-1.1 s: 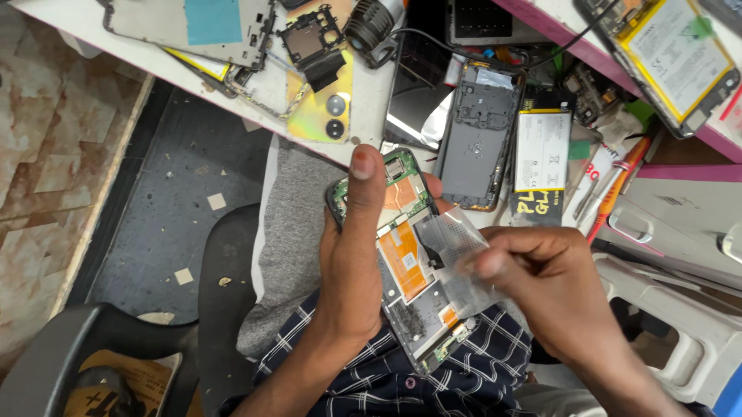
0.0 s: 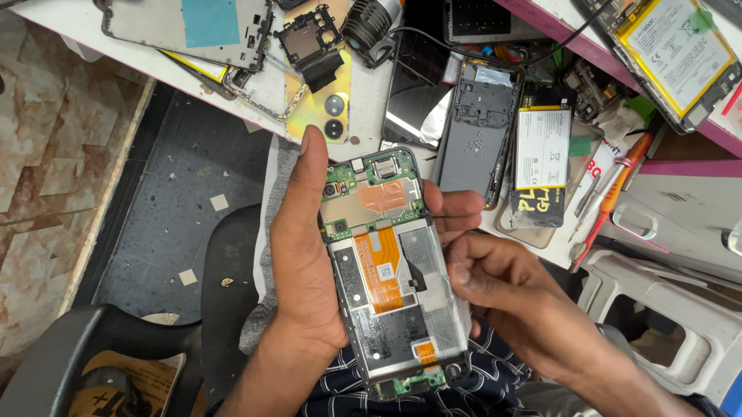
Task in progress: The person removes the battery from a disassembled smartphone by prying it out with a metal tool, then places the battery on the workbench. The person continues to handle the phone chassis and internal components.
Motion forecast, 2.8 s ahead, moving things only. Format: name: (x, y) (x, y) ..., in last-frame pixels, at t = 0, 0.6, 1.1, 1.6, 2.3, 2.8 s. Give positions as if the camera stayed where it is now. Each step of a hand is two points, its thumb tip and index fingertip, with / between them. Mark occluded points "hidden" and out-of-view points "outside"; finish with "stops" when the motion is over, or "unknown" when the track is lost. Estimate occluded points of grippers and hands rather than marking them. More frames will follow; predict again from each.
opened smartphone chassis with orange flex cable: (391, 273) (373, 249) (379, 227) (372, 227) (414, 244) (444, 265)
thin metal tool: (590, 202) (590, 202) (590, 202) (590, 202) (590, 202) (562, 220)
left hand: (296, 143)/(414, 183) (249, 146)/(390, 156) (281, 167)/(411, 142) (281, 150)/(396, 151) (341, 159)/(441, 169) (387, 181)/(476, 204)
right hand: (458, 273)/(453, 279) (478, 259)/(434, 284) (436, 289)/(430, 256) (587, 219)/(588, 206) (576, 215)/(610, 182) (579, 237)/(574, 219)

